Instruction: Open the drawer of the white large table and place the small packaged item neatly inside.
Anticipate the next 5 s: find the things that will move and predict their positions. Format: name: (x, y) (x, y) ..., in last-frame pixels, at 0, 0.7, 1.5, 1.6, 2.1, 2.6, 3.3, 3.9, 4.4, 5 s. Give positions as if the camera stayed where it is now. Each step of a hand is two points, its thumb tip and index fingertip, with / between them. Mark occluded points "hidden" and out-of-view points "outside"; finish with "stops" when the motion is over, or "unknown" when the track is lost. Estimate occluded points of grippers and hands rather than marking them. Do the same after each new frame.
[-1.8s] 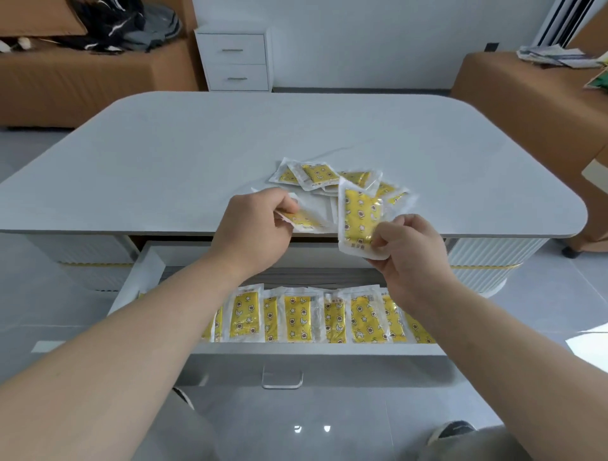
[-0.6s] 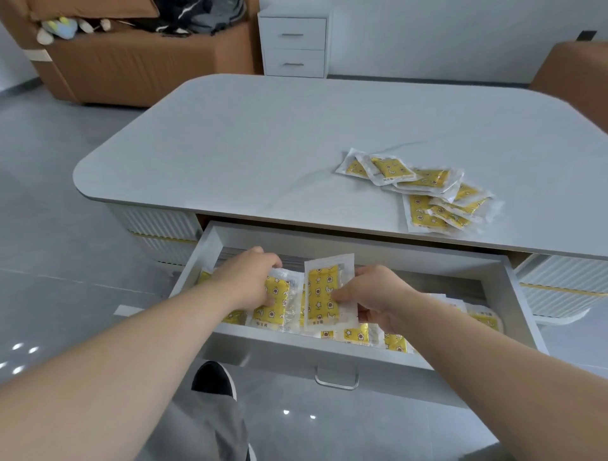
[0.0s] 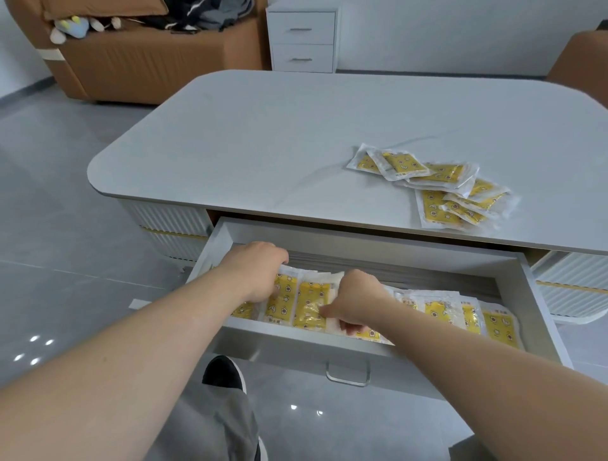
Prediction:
yellow patterned packet: (403, 163) (403, 163) (401, 164) (394, 172) (389, 207) (379, 219) (384, 254) (364, 314) (357, 318) (352, 315)
yellow patterned packet: (442, 173) (442, 173) (442, 173) (442, 173) (434, 176) (426, 193) (429, 188) (431, 299) (400, 311) (387, 322)
left hand: (282, 292)/(285, 262) (359, 208)/(360, 200) (407, 199)/(395, 173) (405, 195)/(389, 172) (386, 201)/(374, 205) (384, 216)/(367, 191) (376, 245)/(376, 237) (363, 306)/(367, 286) (360, 307)/(370, 280) (405, 248)/(404, 238)
right hand: (323, 310)/(338, 316) (380, 245)/(393, 259) (431, 198)/(455, 163) (429, 198)/(449, 181) (428, 201)/(441, 195) (418, 193)/(440, 192) (441, 199)/(441, 175) (433, 295)/(431, 264) (404, 310)/(407, 277) (386, 317)/(405, 285)

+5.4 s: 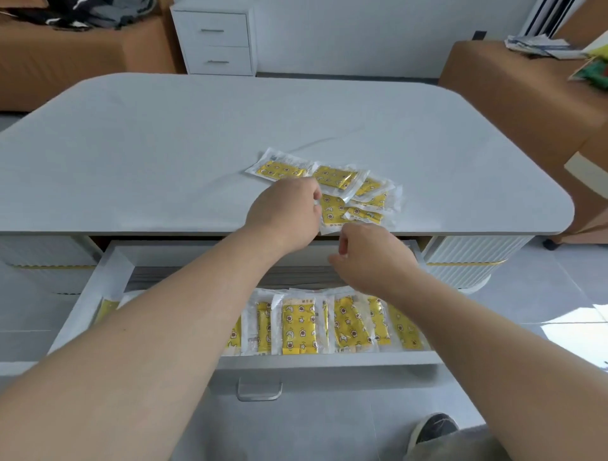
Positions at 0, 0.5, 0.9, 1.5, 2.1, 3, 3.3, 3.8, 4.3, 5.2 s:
yellow patterned packet: (280, 170) (280, 170) (290, 169) (293, 217) (267, 213) (337, 317) (334, 323) (329, 322) stops
yellow patterned packet: (334, 178) (334, 178) (334, 178) (338, 183) (330, 188) (402, 292) (390, 312) (371, 321) stops
yellow patterned packet: (333, 211) (333, 211) (333, 211) (333, 211) (333, 211) (333, 211) (333, 211) (333, 211) (333, 211) (338, 195)
yellow patterned packet: (364, 216) (364, 216) (364, 216) (364, 216) (364, 216) (364, 216) (364, 216) (364, 216) (364, 216) (391, 197)
left hand: (314, 201)/(316, 195) (334, 204)/(317, 180) (314, 195)/(296, 179) (287, 205)/(280, 205) (275, 223)/(243, 188) (342, 315)/(325, 300) (337, 319)/(317, 296) (316, 290)/(315, 275) (332, 245)/(335, 221) (312, 173)/(313, 183)
right hand: (335, 252)/(345, 252) (367, 195)/(388, 178) (344, 188)/(348, 168) (327, 197)/(338, 193) (343, 210)/(337, 149) (396, 293)/(400, 276) (388, 308)/(386, 291) (368, 317)/(384, 281) (403, 248)/(398, 240) (415, 175)/(409, 182)

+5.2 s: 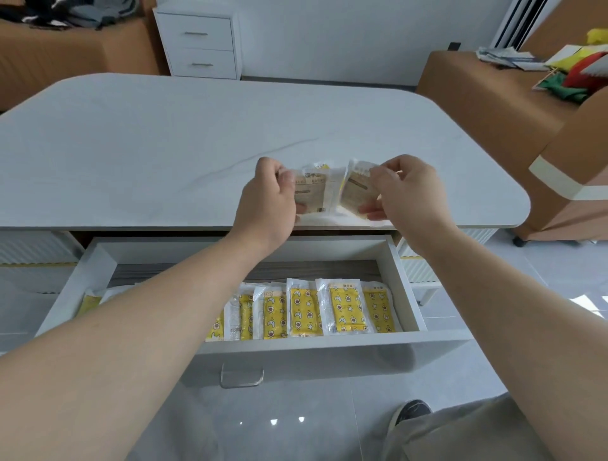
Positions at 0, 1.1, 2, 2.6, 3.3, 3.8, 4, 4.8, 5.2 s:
yellow patterned packet: (312, 190) (261, 292) (260, 309) (254, 309) stops
yellow patterned packet: (359, 190) (359, 288) (363, 308) stops
yellow patterned packet: (328, 180) (328, 180) (328, 180) (328, 180) (255, 210) (230, 210) (211, 209) (123, 296) (127, 317)
yellow patterned packet: (353, 196) (353, 196) (353, 196) (353, 196) (284, 227) (259, 220) (243, 234) (194, 283) (175, 289)
left hand: (286, 168)/(287, 178) (256, 282)/(268, 232) (261, 308)/(261, 273) (282, 260)/(274, 243) (258, 229)/(249, 249) (234, 226)/(232, 226) (210, 227)/(201, 214) (122, 308)/(127, 303) (142, 328)/(106, 318)
right hand: (381, 171)/(375, 177) (361, 277)/(363, 270) (336, 260)/(324, 258) (316, 210)/(340, 183) (287, 232)/(297, 200) (289, 229)/(272, 216) (260, 205)/(257, 225) (201, 292)/(211, 255) (183, 296)/(197, 262)

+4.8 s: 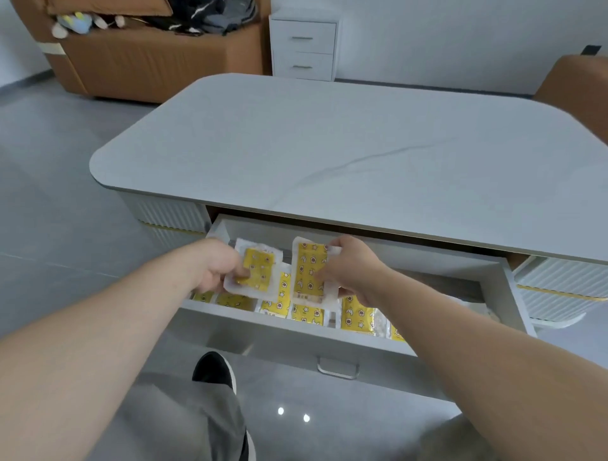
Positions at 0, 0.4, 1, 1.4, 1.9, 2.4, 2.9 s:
white table drawer: (337, 348) (337, 348) (337, 348) (337, 348) (337, 348) (342, 324) (350, 259)
yellow patterned packet: (256, 269) (255, 288) (245, 299) (245, 299) hidden hidden hidden
yellow patterned packet: (312, 270) (291, 272) (284, 292) (288, 294) hidden hidden hidden
left hand: (247, 279)/(250, 276) (258, 300)/(231, 285) (254, 270)/(248, 246) (304, 326)/(305, 239) (351, 357)/(375, 249) (357, 321)/(379, 223) (357, 237)/(383, 175)
right hand: (315, 279)/(322, 247) (296, 279)/(307, 250) (292, 298)/(311, 263) (320, 304)/(332, 251) (408, 371)/(396, 263) (402, 331)/(402, 223) (396, 251)/(418, 168)

